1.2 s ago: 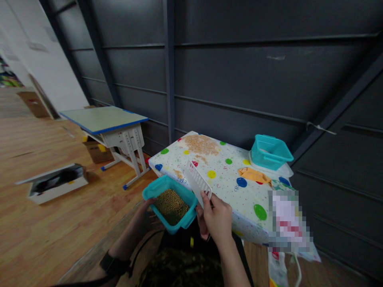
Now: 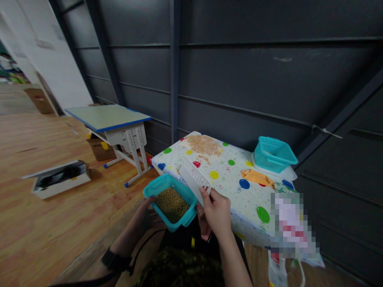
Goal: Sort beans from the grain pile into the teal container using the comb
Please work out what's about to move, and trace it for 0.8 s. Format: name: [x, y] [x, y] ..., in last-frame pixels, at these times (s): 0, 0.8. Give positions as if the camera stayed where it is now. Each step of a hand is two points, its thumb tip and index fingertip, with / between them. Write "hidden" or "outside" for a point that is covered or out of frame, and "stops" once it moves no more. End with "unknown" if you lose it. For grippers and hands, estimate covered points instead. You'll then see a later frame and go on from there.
white slotted plastic comb: [194, 178] [189, 170]
right hand: [202, 186]/[201, 200] [197, 177]/[197, 190]

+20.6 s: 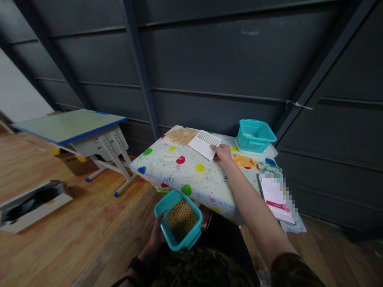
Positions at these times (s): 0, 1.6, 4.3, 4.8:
white slotted plastic comb: [205, 144] [195, 145] stops
right hand: [210, 147]/[211, 148] [205, 148]/[205, 154] [201, 150]/[205, 158] [201, 150]/[204, 158]

